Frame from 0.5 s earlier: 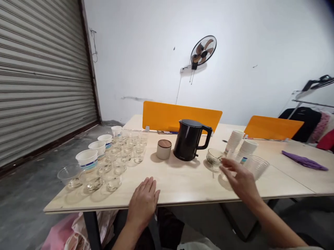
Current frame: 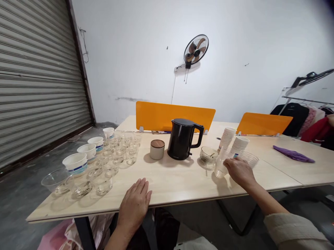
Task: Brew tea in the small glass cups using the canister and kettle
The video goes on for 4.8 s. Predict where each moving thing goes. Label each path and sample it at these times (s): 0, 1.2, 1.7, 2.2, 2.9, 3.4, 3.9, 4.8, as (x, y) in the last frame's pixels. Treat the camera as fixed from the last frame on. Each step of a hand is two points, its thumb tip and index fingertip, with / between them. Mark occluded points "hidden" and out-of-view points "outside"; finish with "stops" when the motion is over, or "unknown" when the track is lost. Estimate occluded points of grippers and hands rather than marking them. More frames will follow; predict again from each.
small clear cup: (224, 162) (173, 164) (158, 164) stops
beige ceramic tea canister: (157, 151) (157, 151) (157, 151) (157, 151) (156, 148) (163, 147) (152, 183) (156, 183)
round wooden canister lid: (158, 144) (158, 144) (158, 144) (158, 144) (157, 141) (170, 139) (155, 175) (173, 163)
left hand: (149, 191)/(149, 182) (149, 189)/(149, 181) (149, 189)/(149, 180) (149, 189)/(149, 179) (149, 189)/(150, 179) (150, 189)/(148, 175) (160, 199)/(146, 168) (160, 196)/(150, 171)
right hand: (226, 163)/(225, 166) (178, 163)/(178, 167) (160, 165)/(160, 169) (166, 149)/(167, 143) (153, 145)/(159, 136) (164, 146)/(171, 129) (152, 184)/(156, 162) (167, 166)/(170, 153)

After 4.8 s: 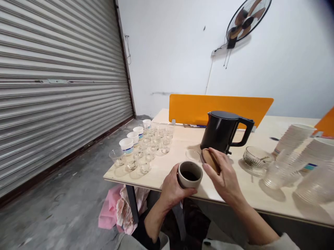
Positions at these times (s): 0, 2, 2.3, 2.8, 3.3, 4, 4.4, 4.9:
round wooden canister lid: (210, 161) (235, 178) stops
long golden spoon: (262, 159) hidden (201, 166) (197, 165) (200, 160) (198, 160) (199, 158) (200, 159)
right hand: (204, 163)/(207, 150) (242, 174)/(230, 167) (213, 171)/(207, 173) (207, 154)/(205, 161) (214, 151)/(211, 155) (212, 151)/(210, 155) (215, 151)/(212, 154) (217, 152)/(215, 154)

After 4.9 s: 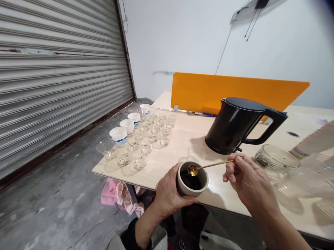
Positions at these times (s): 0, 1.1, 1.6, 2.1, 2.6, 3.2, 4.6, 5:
beige ceramic tea canister: (192, 181) (192, 181) (191, 182) (191, 182) (192, 182) (191, 181) (209, 194) (201, 192)
round wooden canister lid: (246, 182) (246, 182) (246, 182) (246, 182) (246, 182) (246, 182) (237, 186) (207, 189)
long golden spoon: (210, 165) (240, 148) (309, 154) (277, 161) (287, 165) stops
left hand: (197, 199)/(184, 164) (196, 198)/(183, 163) (194, 195)/(182, 165) (195, 196)/(182, 164) (196, 196)/(183, 165) (194, 196)/(183, 165) (217, 219)/(200, 175) (216, 207)/(201, 174)
right hand: (233, 156)/(229, 158) (276, 151)/(267, 151) outside/(331, 157) (285, 159)/(285, 153) (219, 170)/(217, 170) (213, 165)/(211, 168) (229, 188)/(230, 164) (197, 200)/(199, 167)

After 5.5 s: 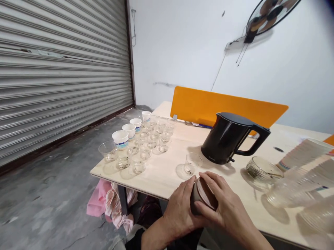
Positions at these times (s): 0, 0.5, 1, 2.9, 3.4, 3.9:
beige ceramic tea canister: (198, 198) (205, 143) (189, 144) (194, 144) stops
round wooden canister lid: (207, 193) (214, 133) (192, 136) (196, 137) stops
black electric kettle: (225, 138) (225, 138) (225, 138) hidden (265, 198) (255, 199)
left hand: (213, 222)/(197, 177) (178, 179)/(178, 168) (179, 182)/(180, 172) (221, 205)/(210, 174) (263, 222)/(234, 178) (255, 219)/(239, 186)
right hand: (199, 199)/(199, 174) (204, 137)/(209, 123) (187, 139)/(189, 131) unknown

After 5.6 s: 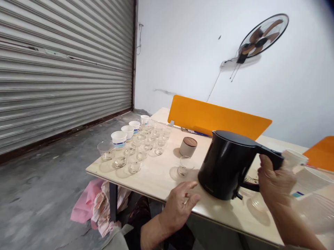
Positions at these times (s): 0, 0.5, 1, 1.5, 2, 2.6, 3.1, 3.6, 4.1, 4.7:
left hand: (200, 195)/(199, 182) (181, 178)/(183, 175) (178, 175)/(179, 170) (178, 176)/(178, 161) (179, 179)/(180, 164) (178, 175)/(176, 165) stops

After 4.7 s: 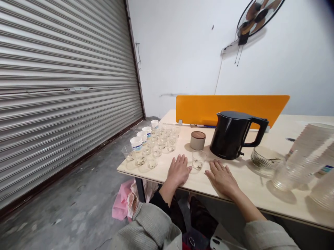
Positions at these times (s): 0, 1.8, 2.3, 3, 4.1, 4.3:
long golden spoon: (272, 160) hidden hidden (203, 155) (211, 150) (251, 144)

